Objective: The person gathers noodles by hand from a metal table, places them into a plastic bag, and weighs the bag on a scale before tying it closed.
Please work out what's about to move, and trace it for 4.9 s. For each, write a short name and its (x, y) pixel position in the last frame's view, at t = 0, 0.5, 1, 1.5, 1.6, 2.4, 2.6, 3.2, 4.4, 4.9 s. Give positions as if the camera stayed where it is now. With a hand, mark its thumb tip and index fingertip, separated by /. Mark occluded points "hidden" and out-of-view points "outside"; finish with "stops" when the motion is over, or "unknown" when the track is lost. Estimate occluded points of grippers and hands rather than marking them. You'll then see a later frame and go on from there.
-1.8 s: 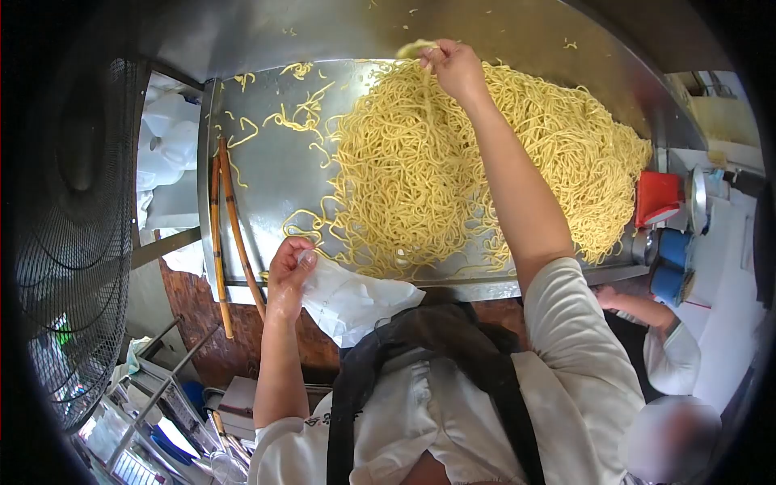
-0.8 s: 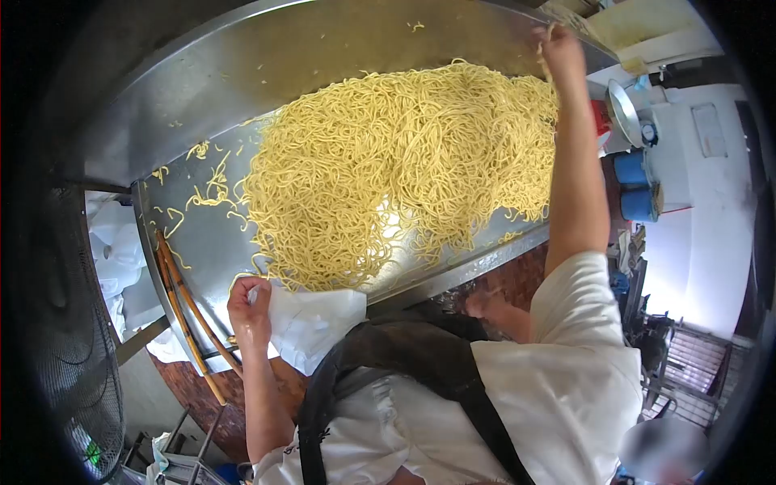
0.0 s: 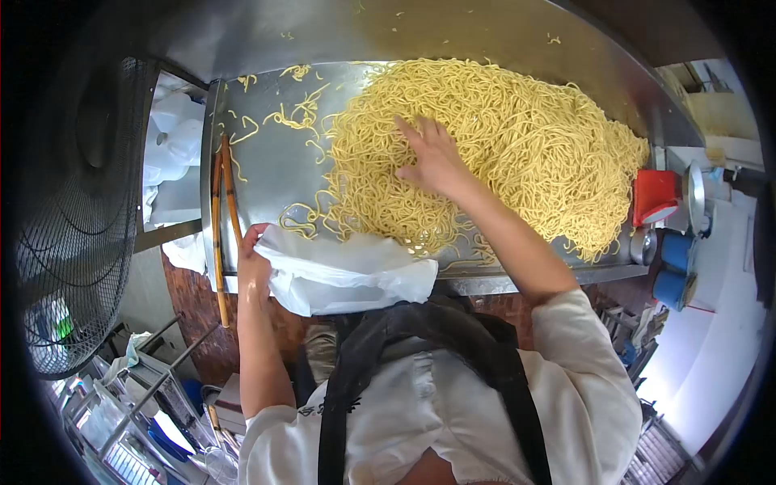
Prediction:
white plastic bag: (346, 273) (348, 294) (342, 264) (351, 43) (377, 38) (358, 111) (369, 107) (365, 97) (301, 131) (304, 127)
heap of yellow noodles: (473, 155) (473, 158) (512, 139) (545, 130) (489, 158) (496, 162) (496, 168) (488, 164) (482, 163) (474, 161)
left hand: (272, 238)/(275, 228) (281, 256)/(281, 249) (265, 203)/(268, 176) outside outside (299, 202)/(301, 197) (322, 164)/(323, 158) (362, 180)/(367, 173) (357, 209)/(342, 182) (340, 197)/(336, 180)
right hand: (402, 167)/(399, 126) (424, 142)/(425, 118) (679, 79)/(667, 47) (704, 156)/(710, 100) (587, 178)/(598, 97) (398, 177)/(394, 146) (472, 137)/(474, 97) (408, 192)/(405, 170) (303, 108)/(288, 108) (384, 168)/(371, 139)

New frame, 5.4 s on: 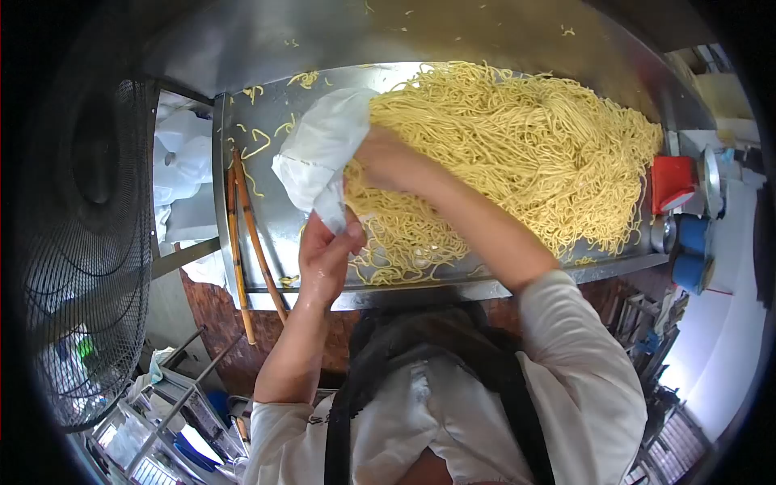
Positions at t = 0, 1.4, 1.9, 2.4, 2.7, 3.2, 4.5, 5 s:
white plastic bag: (321, 148) (295, 157) (316, 171) (314, 168) (301, 161) (307, 153) (311, 210) (309, 211)
heap of yellow noodles: (497, 164) (494, 165) (519, 169) (500, 166) (497, 174) (480, 171) (479, 182) (479, 182)
left hand: (357, 228)/(343, 187) (318, 203)/(300, 167) (441, 264)/(376, 137) (388, 200)/(383, 167) (328, 202)/(324, 183) (325, 205)/(318, 183) (288, 227)/(276, 198) (285, 217)/(273, 190)
right hand: (356, 165)/(333, 133) (321, 197)/(297, 168) (295, 178)/(290, 166) (437, 179)/(415, 153) (551, 170)/(532, 149) (567, 139)/(558, 117) (349, 124)/(344, 119) (487, 59)/(479, 62)

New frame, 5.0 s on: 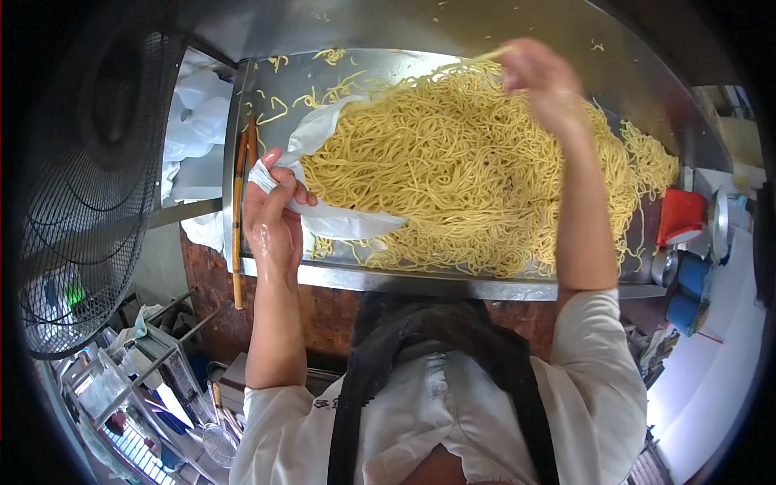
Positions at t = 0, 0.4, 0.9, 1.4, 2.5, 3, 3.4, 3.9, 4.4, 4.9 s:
white plastic bag: (313, 176) (313, 176) (321, 175) (323, 176) (343, 161) (341, 160) (337, 156) (347, 153) (339, 155) (346, 152)
left hand: (287, 178)/(281, 152) (290, 182)/(282, 156) (302, 190)/(292, 163) (306, 185)/(296, 160) (336, 183)/(323, 157) (340, 175)/(332, 153) (338, 175)/(331, 153) (347, 172)/(337, 146) (344, 176)/(333, 149) (361, 168)/(350, 143)
right hand: (511, 54)/(503, 57) (625, 92)/(637, 87) (345, 161)/(350, 158) (696, 115)/(693, 115) (411, 139)/(410, 135) (448, 122)/(447, 124) (695, 102)/(687, 99) (695, 111)/(687, 109) (715, 139)/(711, 134) (468, 175)/(460, 170)

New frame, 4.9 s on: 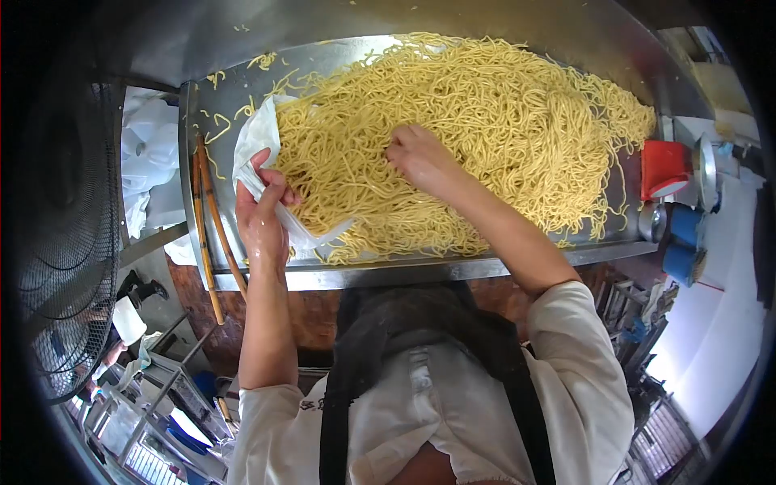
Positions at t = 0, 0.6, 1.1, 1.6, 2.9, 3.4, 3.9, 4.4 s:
white plastic bag: (264, 164) (264, 167) (261, 166) (262, 170) (258, 176) (269, 213) (285, 168) (228, 172)
heap of yellow noodles: (451, 148) (451, 148) (451, 148) (451, 148) (451, 148) (446, 148) (468, 149) (454, 148)
left hand: (279, 177)/(268, 153) (282, 181)/(271, 158) (275, 188)/(265, 163) (279, 193)/(268, 169) (264, 206)/(253, 181) (204, 155)/(223, 146) (203, 162)/(245, 140) (234, 175)/(259, 162)
right hand: (405, 158)/(396, 154) (433, 165)/(433, 162) (721, 87)/(716, 80) (386, 104)/(383, 98) (682, 91)/(692, 88) (356, 149)/(335, 137) (254, 170)/(239, 162) (264, 157)/(253, 147)

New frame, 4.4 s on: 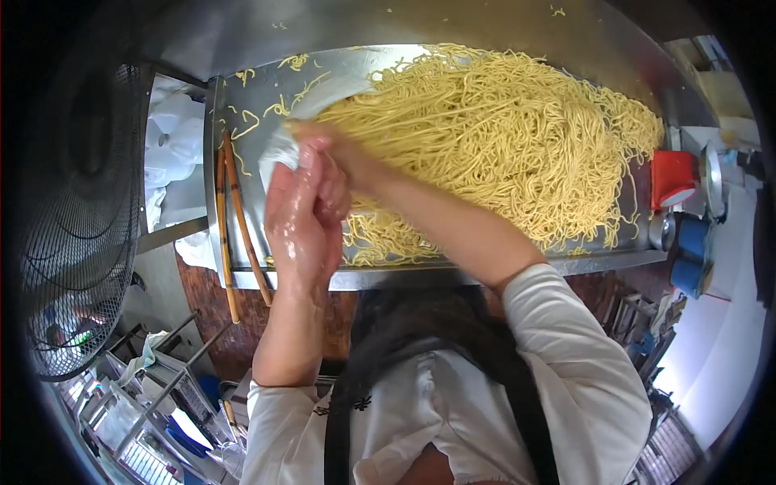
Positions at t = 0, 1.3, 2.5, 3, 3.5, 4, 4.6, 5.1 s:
white plastic bag: (289, 145) (305, 157) (296, 156) (324, 173) (289, 168) (280, 173) (274, 177) (298, 186)
heap of yellow noodles: (485, 152) (486, 154) (484, 152) (488, 152) (487, 153) (467, 151) (453, 153) (486, 149)
left hand: (296, 149)/(320, 140) (309, 156)/(298, 140) (259, 172)/(276, 146) (312, 130)/(279, 103) (329, 158)/(322, 148) (306, 178)/(300, 173) (282, 166)/(261, 150) (227, 141)/(244, 125)
right hand: (305, 148)/(293, 138) (585, 135)/(575, 123) (355, 167)/(338, 139) (432, 178)/(407, 137) (474, 134)/(454, 114) (558, 84)/(555, 66) (447, 63)/(450, 40) (368, 171)/(364, 140)

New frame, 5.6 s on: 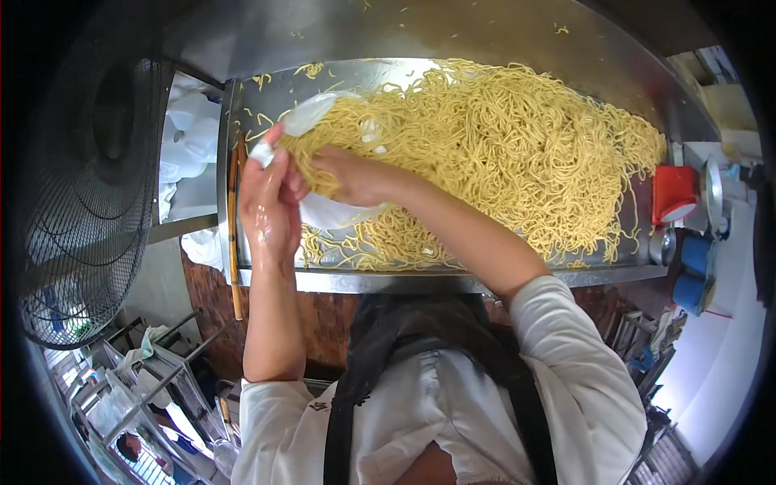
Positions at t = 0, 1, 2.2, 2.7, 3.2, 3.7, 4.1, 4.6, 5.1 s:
white plastic bag: (321, 164) (301, 168) (310, 165) (320, 166) (315, 155) (306, 151) (309, 167) (320, 154) (325, 165)
heap of yellow noodles: (497, 164) (480, 164) (489, 161) (494, 162) (490, 161) (481, 157) (499, 159) stops
left hand: (278, 154)/(278, 129) (272, 186)/(256, 154) (308, 168)/(301, 163) (274, 156)/(277, 147) (253, 185)/(257, 180) (267, 169)/(280, 168) (242, 170)/(254, 163) (374, 192)/(369, 151) (303, 188)/(300, 183)
right hand: (333, 185)/(312, 160) (381, 180)/(374, 156) (661, 104)/(664, 104) (383, 140)/(371, 94) (297, 205)/(274, 183) (306, 187)/(295, 179) (348, 108)/(348, 100) (378, 188)/(361, 171) (456, 94)/(458, 96)

